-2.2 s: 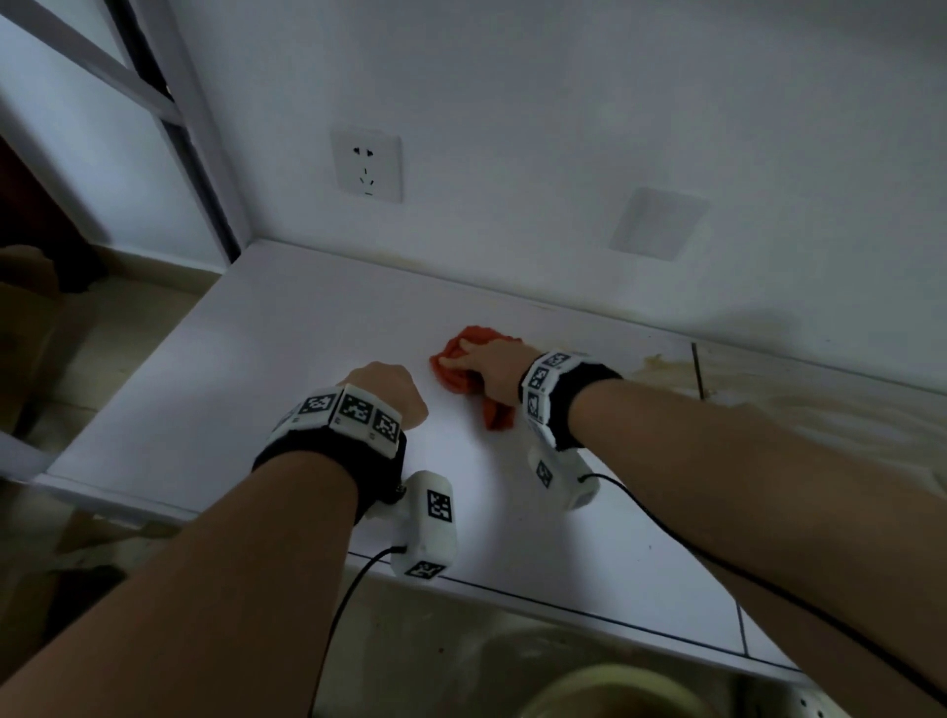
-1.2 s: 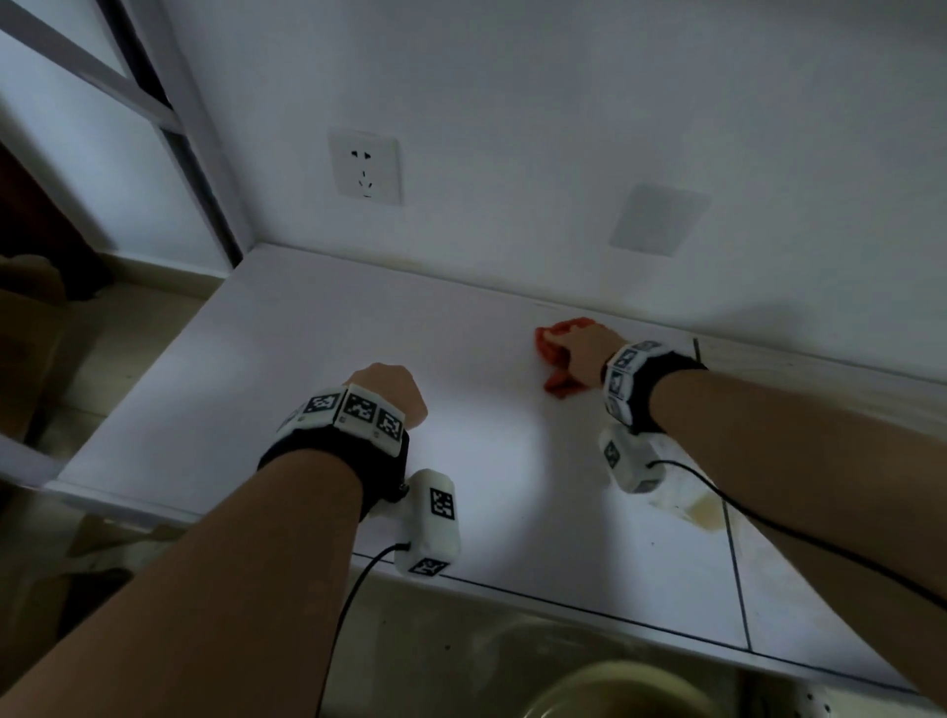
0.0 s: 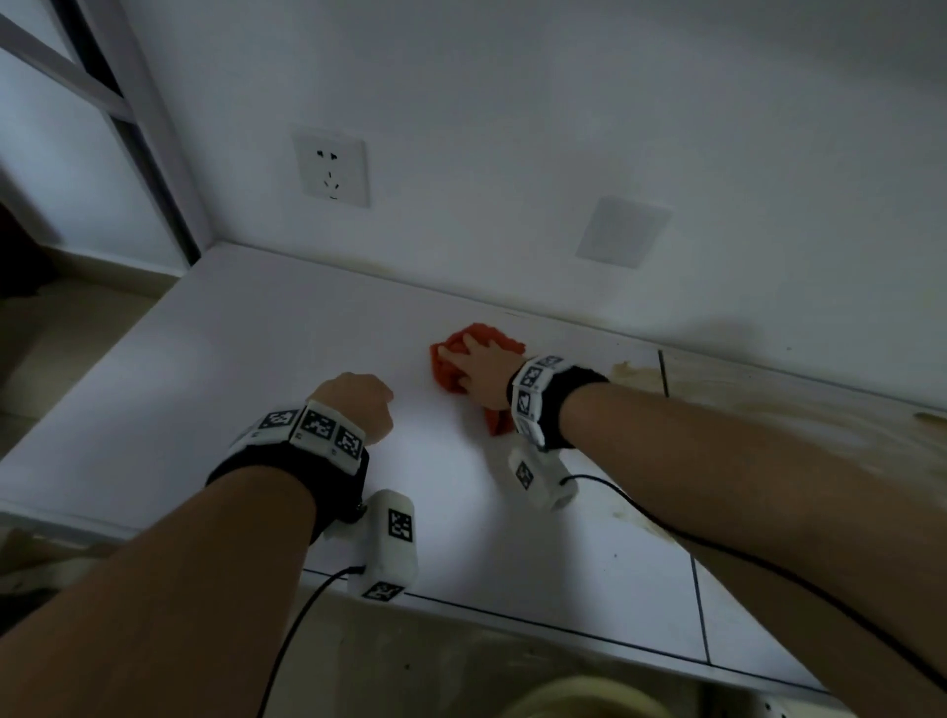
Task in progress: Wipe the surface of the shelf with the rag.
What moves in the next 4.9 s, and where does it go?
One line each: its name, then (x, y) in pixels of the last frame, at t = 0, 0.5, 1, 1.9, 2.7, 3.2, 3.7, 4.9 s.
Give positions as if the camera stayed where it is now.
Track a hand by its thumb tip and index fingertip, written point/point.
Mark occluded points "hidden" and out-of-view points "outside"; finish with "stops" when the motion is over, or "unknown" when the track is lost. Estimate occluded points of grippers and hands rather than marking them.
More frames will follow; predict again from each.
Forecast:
red rag: (473, 363) (551, 346) (465, 380) (481, 476) (490, 492) (618, 515) (615, 481) (613, 535)
left hand: (372, 410)/(388, 383) (374, 408)/(383, 388) (367, 415)/(387, 379) (374, 460)/(395, 416) (389, 494)/(415, 450) (441, 496)/(467, 452) (449, 512)/(454, 494) (482, 521)/(480, 515)
right hand: (464, 388)/(443, 346) (528, 387)/(533, 327) (448, 422)/(432, 382) (501, 533)/(450, 477) (523, 559)/(447, 490) (615, 603)/(573, 499) (603, 543)/(581, 459) (654, 603)/(570, 535)

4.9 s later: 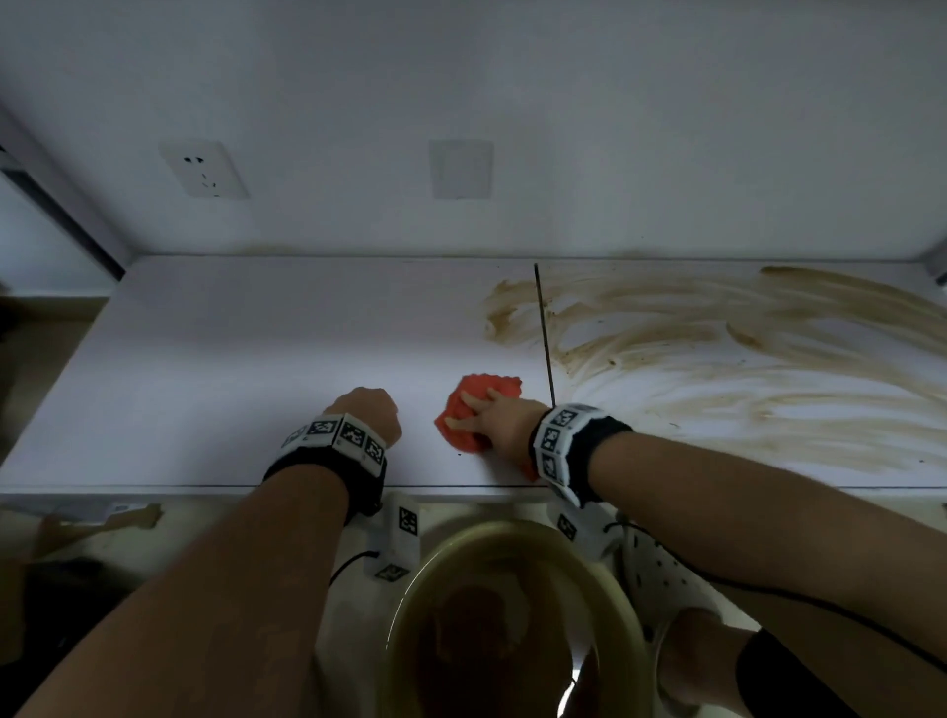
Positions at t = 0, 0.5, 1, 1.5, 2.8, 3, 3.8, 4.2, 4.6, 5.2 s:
red rag: (475, 410) (519, 396) (476, 377) (449, 493) (450, 378) (448, 369) (428, 355) (419, 363) (416, 399) (482, 424)
left hand: (377, 423)/(385, 423) (382, 417)/(382, 430) (372, 416)/(380, 403) (355, 441)/(385, 406) (446, 336)/(436, 338) (384, 318)/(403, 346) (412, 296)/(418, 338) (329, 222)/(376, 259) (315, 246)/(369, 288) (375, 399)/(388, 358)
right hand: (508, 450)/(445, 418) (523, 430)/(491, 405) (495, 407)/(449, 375) (457, 502)/(424, 487) (462, 378)/(415, 322) (473, 348)/(441, 317) (481, 309)/(472, 265) (432, 382)/(437, 370) (428, 351)/(422, 378) (608, 340)/(601, 336)

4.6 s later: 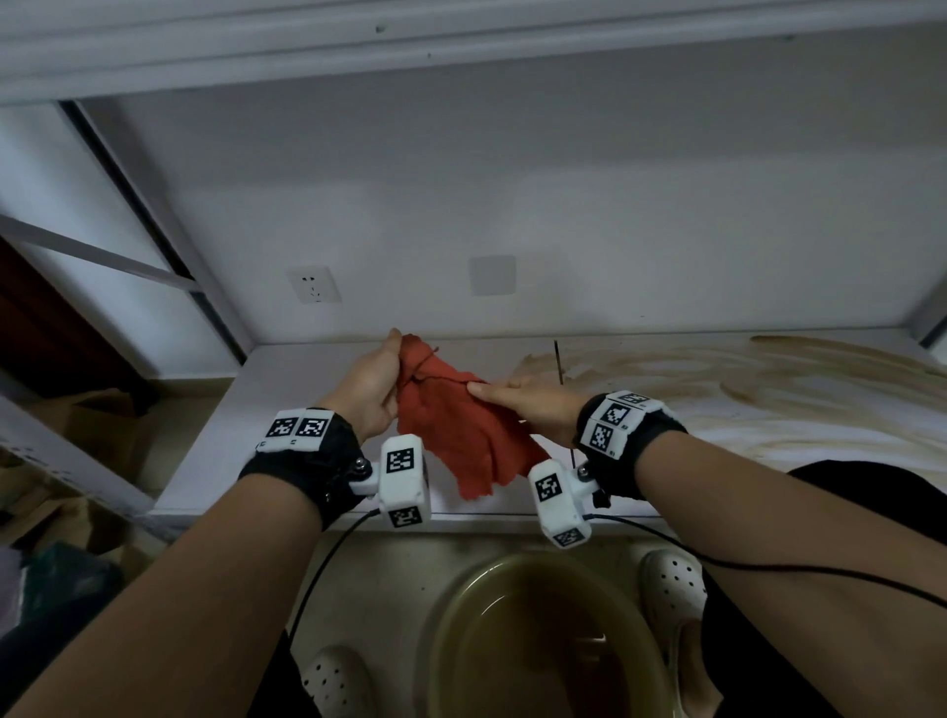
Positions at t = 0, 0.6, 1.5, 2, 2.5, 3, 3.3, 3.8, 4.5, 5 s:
red rag: (460, 422) (507, 446) (567, 432) (552, 426) (482, 424) (492, 416) (464, 428) (448, 456) (454, 417) (427, 385)
left hand: (401, 328)/(432, 352) (433, 426)/(441, 401) (503, 387)/(513, 403) (509, 393)/(537, 369) (453, 370)/(479, 360) (331, 420)/(341, 413) (319, 453)/(336, 451) (354, 470)/(365, 466) (353, 461)/(354, 471) (351, 451)/(349, 458)
right hand: (468, 388)/(464, 409) (594, 385)/(588, 382) (586, 426)/(588, 431) (562, 401)/(543, 383) (487, 407)/(497, 406) (482, 401)/(496, 384) (462, 419)/(452, 401) (451, 485)/(428, 476) (465, 439)/(439, 425) (438, 403)/(418, 394)

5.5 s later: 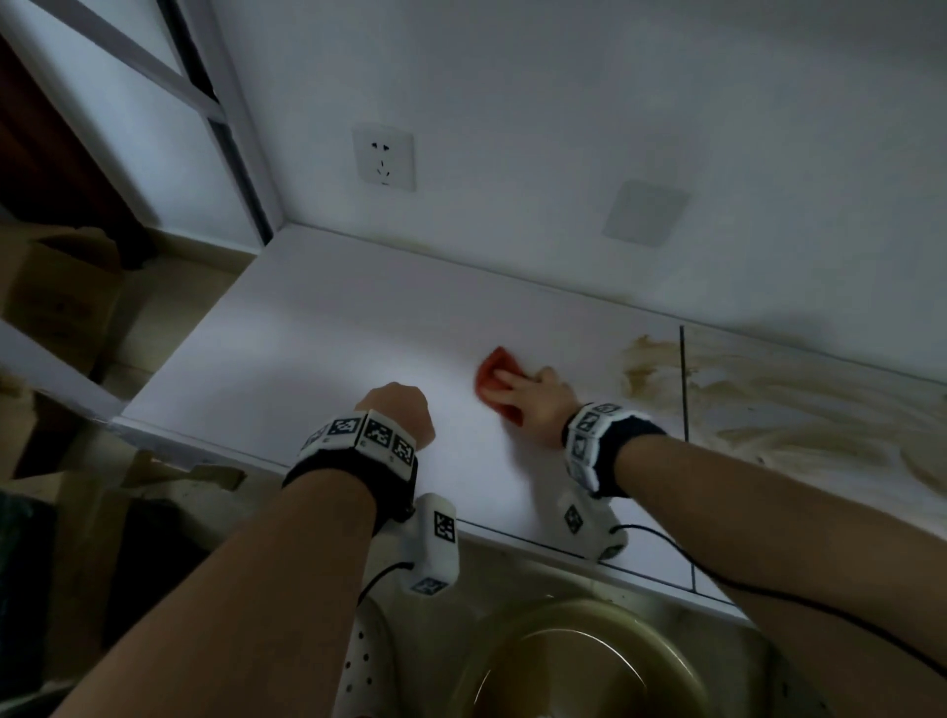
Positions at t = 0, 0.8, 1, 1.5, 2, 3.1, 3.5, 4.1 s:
red rag: (500, 383) (498, 456) (532, 492) (600, 492) (682, 442) (605, 387) (620, 409) (638, 384)
left hand: (409, 421)/(402, 433) (409, 449)/(404, 450) (424, 469)/(426, 456) (497, 471)/(509, 448) (522, 442)/(534, 408) (517, 437)/(532, 416) (519, 432)/(533, 415) (517, 426)/(537, 410)
right hand: (509, 413)/(479, 388) (516, 498)/(474, 469) (564, 532)/(513, 503) (630, 535)/(573, 490) (701, 482)/(657, 433) (603, 420)/(570, 389) (619, 452)/(579, 411) (629, 411)/(612, 381)

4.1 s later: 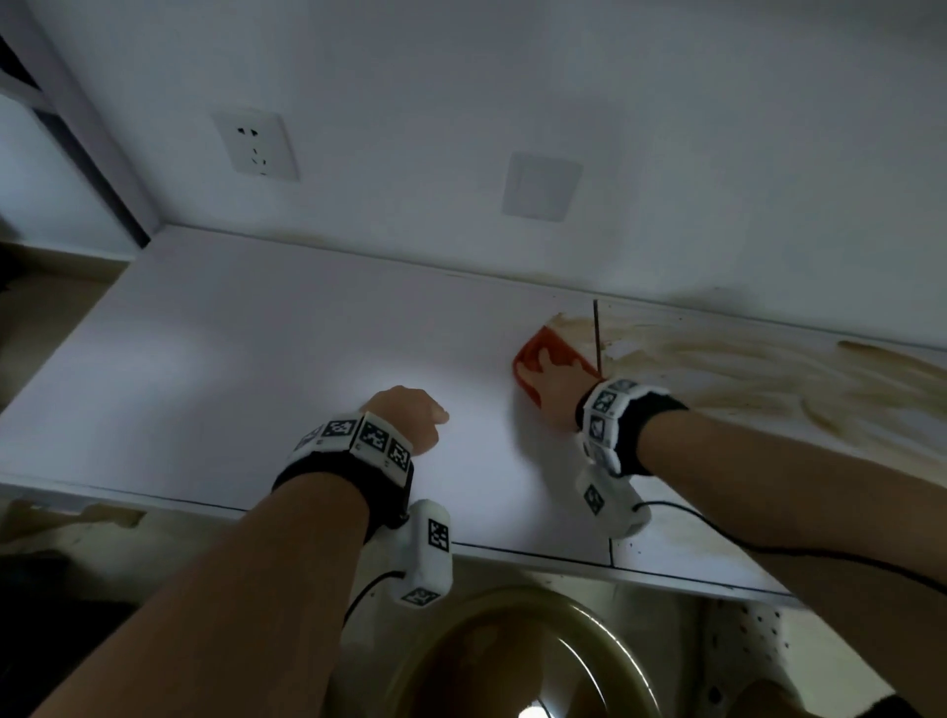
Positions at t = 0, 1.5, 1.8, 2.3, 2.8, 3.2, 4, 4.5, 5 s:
red rag: (549, 364) (519, 368) (416, 381) (441, 319) (455, 368) (503, 315) (528, 307) (492, 341) (557, 339)
left hand: (424, 423)/(447, 403) (420, 397)/(428, 393) (305, 385)/(317, 384) (303, 398)/(309, 411) (351, 390)/(364, 383) (369, 387)/(384, 375) (380, 387)/(386, 384) (381, 389)/(385, 394) (382, 388)/(387, 386)
right hand: (540, 393)/(524, 363) (512, 406)/(479, 372) (424, 417)/(374, 399) (447, 353)/(418, 322) (456, 409)/(414, 378) (503, 350)/(481, 316) (524, 336)/(508, 301) (484, 376)/(454, 343) (542, 373)/(524, 334)

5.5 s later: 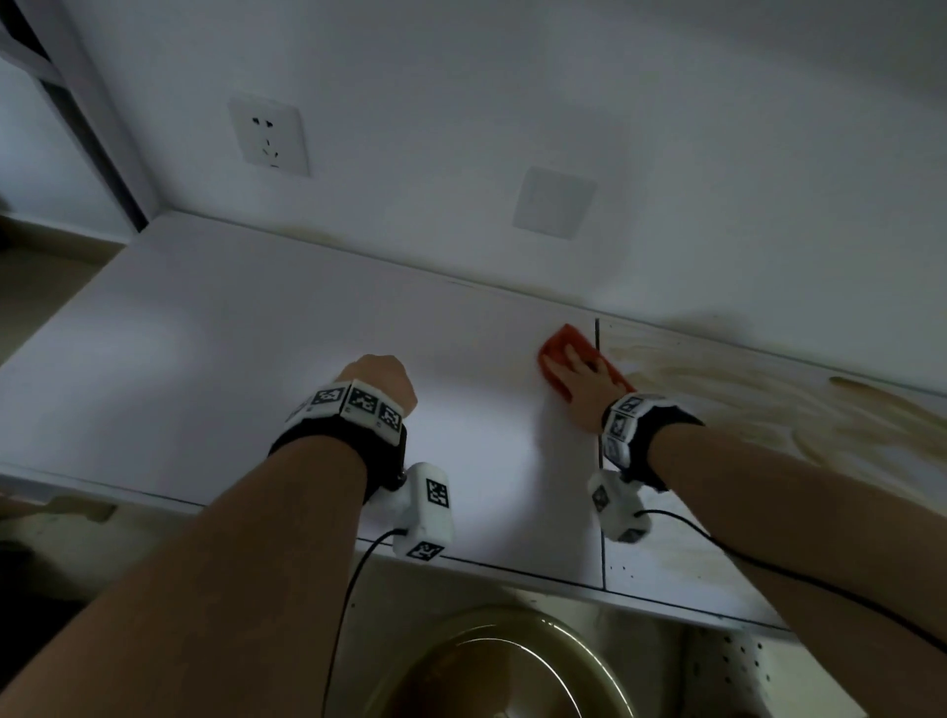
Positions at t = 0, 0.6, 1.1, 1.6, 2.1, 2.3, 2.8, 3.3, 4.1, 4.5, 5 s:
red rag: (579, 364) (499, 422) (569, 478) (552, 534) (607, 551) (552, 564) (608, 582) (325, 510) (462, 547) (599, 583) (678, 591)
left hand: (385, 392)/(387, 406) (405, 432)/(404, 434) (400, 487)/(406, 465) (458, 508)/(466, 487) (474, 549)/(482, 524) (451, 557)/(461, 532) (378, 553)/(398, 513) (176, 535)/(196, 509) (325, 528)/(349, 497) (494, 529)/(515, 495) (629, 570)/(606, 570)
right hand: (566, 397)/(543, 358) (502, 465)/(451, 428) (591, 526)/(523, 480) (581, 588)/(504, 552) (620, 612)/(549, 557) (560, 636)/(492, 585) (644, 644)/(549, 591) (334, 575)/(270, 535) (481, 616)/(410, 557) (623, 641)/(550, 582) (684, 657)/(629, 577)

